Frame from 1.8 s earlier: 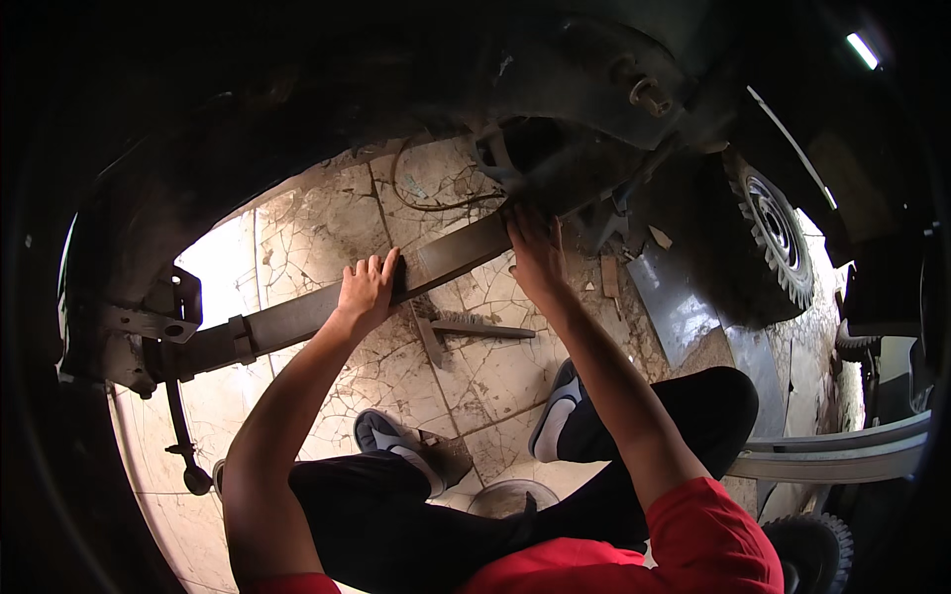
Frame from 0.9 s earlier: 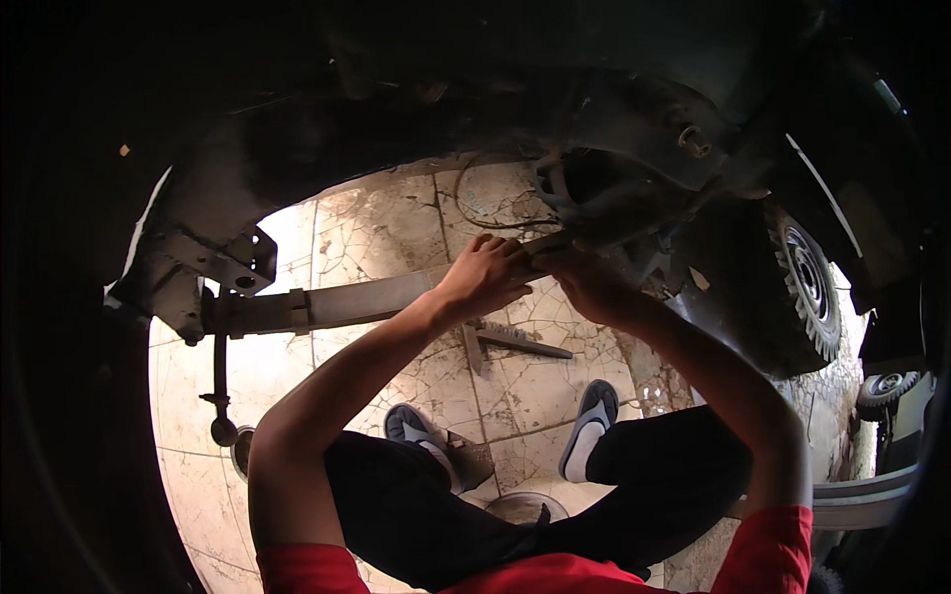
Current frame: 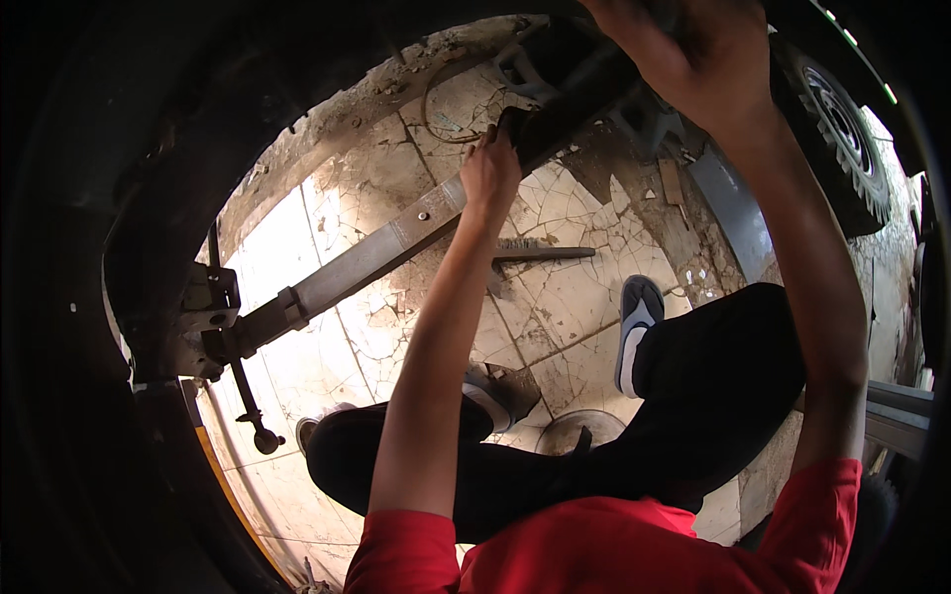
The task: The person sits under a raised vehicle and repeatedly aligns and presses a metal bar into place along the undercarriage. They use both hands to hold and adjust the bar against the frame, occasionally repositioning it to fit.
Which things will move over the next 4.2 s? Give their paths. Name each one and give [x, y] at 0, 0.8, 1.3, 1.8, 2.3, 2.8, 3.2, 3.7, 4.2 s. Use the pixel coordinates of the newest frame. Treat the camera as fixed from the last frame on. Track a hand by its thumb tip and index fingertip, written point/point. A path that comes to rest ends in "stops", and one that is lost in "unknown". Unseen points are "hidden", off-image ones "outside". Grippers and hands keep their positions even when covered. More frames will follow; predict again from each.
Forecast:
left hand: [513, 153]/[504, 129] [549, 154]/[522, 123] [549, 171]/[532, 128] [552, 167]/[534, 128] [552, 162]/[534, 128] [552, 163]/[534, 128] [551, 164]/[535, 129] [551, 163]/[536, 129] [560, 154]/[539, 122]
right hand: outside/[607, 7] [562, 10]/outside outside outside outside outside outside outside outside

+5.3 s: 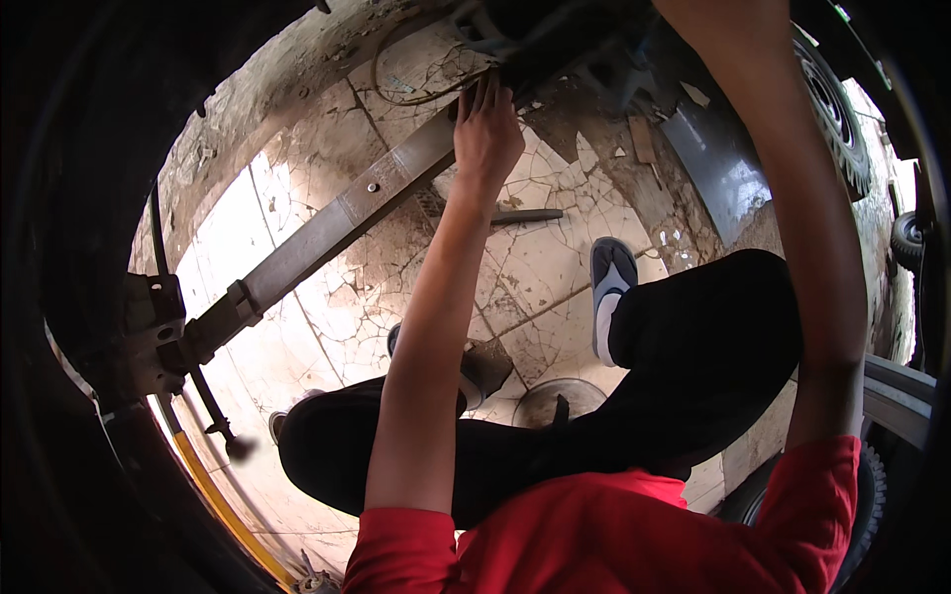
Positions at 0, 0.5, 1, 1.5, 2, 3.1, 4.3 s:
dark piece of sandpaper: [484, 80] [464, 83] [469, 84] [463, 82] [449, 86] [467, 89] [461, 91]
left hand: [511, 103]/[503, 82] [496, 91]/[498, 77] [500, 93]/[505, 75] [492, 93]/[494, 75] [479, 97]/[480, 82] [492, 103]/[499, 85] [488, 98]/[487, 73]

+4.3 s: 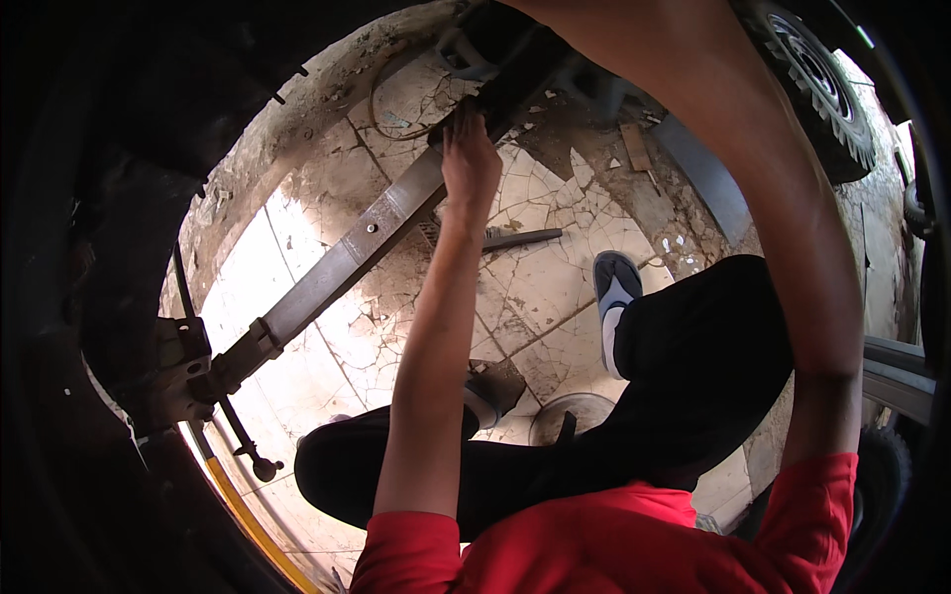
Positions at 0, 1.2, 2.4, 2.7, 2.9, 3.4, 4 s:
dark piece of sandpaper: [452, 125] [475, 200] [427, 151] [448, 327] [512, 87] [422, 182] [411, 224]
left hand: [478, 129]/[475, 104] [478, 235]/[506, 211] [285, 226]/[278, 211] [308, 215]/[301, 208] [322, 203]/[316, 200] [319, 221]/[315, 220] [351, 222]/[340, 211]
right hand: outside outside [459, 167]/[426, 173] [478, 318]/[453, 341] [510, 112]/[482, 92] [451, 171]/[416, 170] [455, 227]/[410, 235]

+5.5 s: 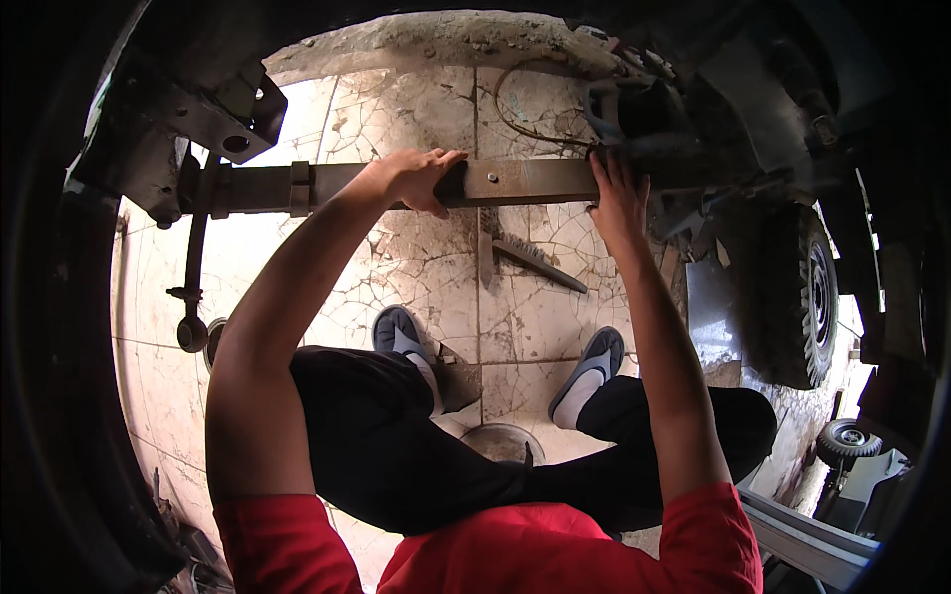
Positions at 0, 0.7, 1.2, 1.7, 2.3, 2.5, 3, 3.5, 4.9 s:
dark piece of sandpaper: [606, 154] [616, 167] [623, 164] [624, 167] [624, 169] [624, 173] [627, 169] [625, 173] [620, 177]
left hand: [440, 219]/[465, 150] [438, 220]/[459, 152] [437, 220]/[461, 152] [435, 221]/[455, 153] [434, 221]/[454, 154] [436, 219]/[456, 156] [436, 218]/[454, 153] [435, 215]/[451, 152] [430, 218]/[446, 156]
right hand: [593, 210]/[594, 155] [599, 220]/[601, 165] [596, 221]/[608, 164] [598, 218]/[611, 162] [596, 221]/[610, 165] [593, 226]/[613, 172] [597, 221]/[614, 165] [599, 222]/[614, 167] [597, 230]/[610, 176]

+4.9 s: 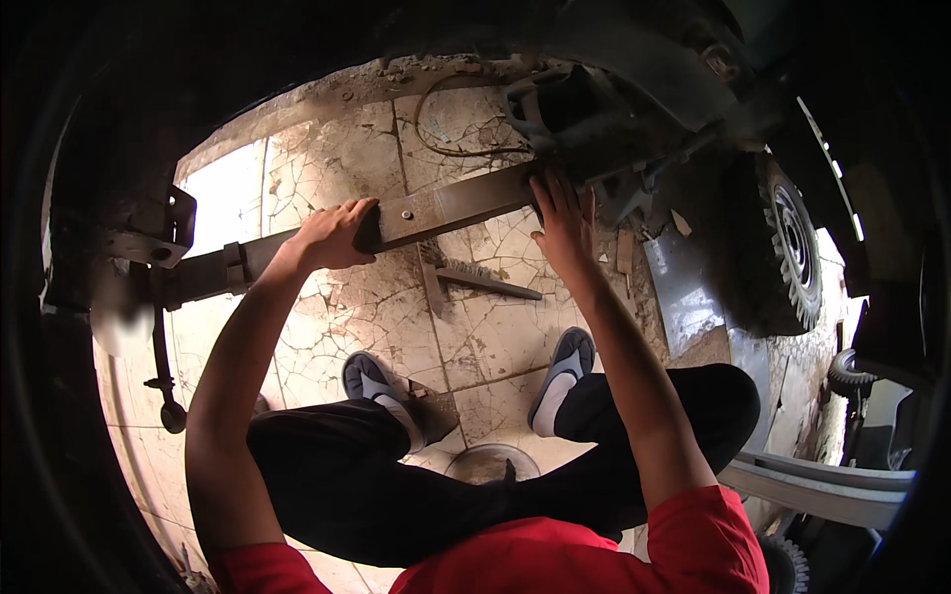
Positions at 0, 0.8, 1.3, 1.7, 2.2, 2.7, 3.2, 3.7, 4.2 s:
dark piece of sandpaper: [547, 177] [545, 155] [549, 162] [546, 160] [545, 171] [544, 181] [544, 180] [610, 180] hidden
left hand: [368, 263]/[371, 199] [375, 261]/[378, 196] [377, 263]/[381, 198] [373, 262]/[375, 197] [370, 257]/[373, 197] [364, 258]/[366, 196] [368, 257]/[373, 194] [372, 260]/[377, 198] [401, 256]/[415, 182]
right hand: [537, 236]/[536, 179] [530, 213]/[530, 155] [533, 223]/[537, 162] [528, 218]/[536, 159] [524, 223]/[534, 170] [534, 206]/[531, 171] [537, 208]/[535, 176] [602, 188]/[604, 162] [487, 299]/[471, 281]

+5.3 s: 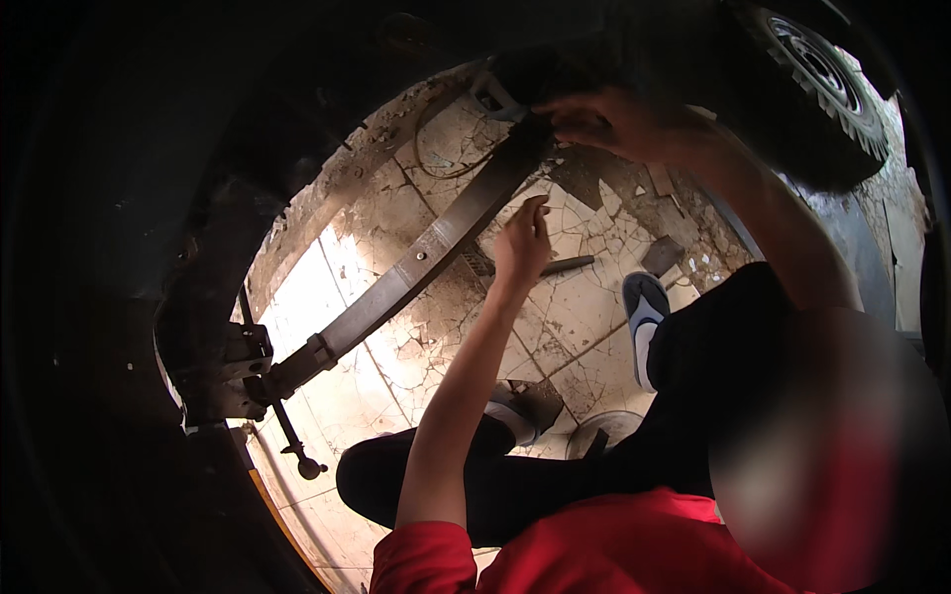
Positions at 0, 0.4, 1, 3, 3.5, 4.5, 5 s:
dark piece of sandpaper: [663, 255] [663, 255] [665, 264] [526, 246] [499, 157] [512, 156] [510, 156]
left hand: [544, 210]/[543, 196] [595, 315]/[592, 300] [587, 338]/[586, 329] [560, 250]/[545, 230] [503, 164]/[497, 143] [527, 173]/[516, 148] [534, 171]/[515, 145]
right hand: [556, 142]/[536, 110] [641, 141]/[632, 129] [662, 253]/[654, 237] [578, 226]/[571, 220] [592, 315]/[566, 277] [573, 325]/[542, 289] [567, 327]/[532, 288]

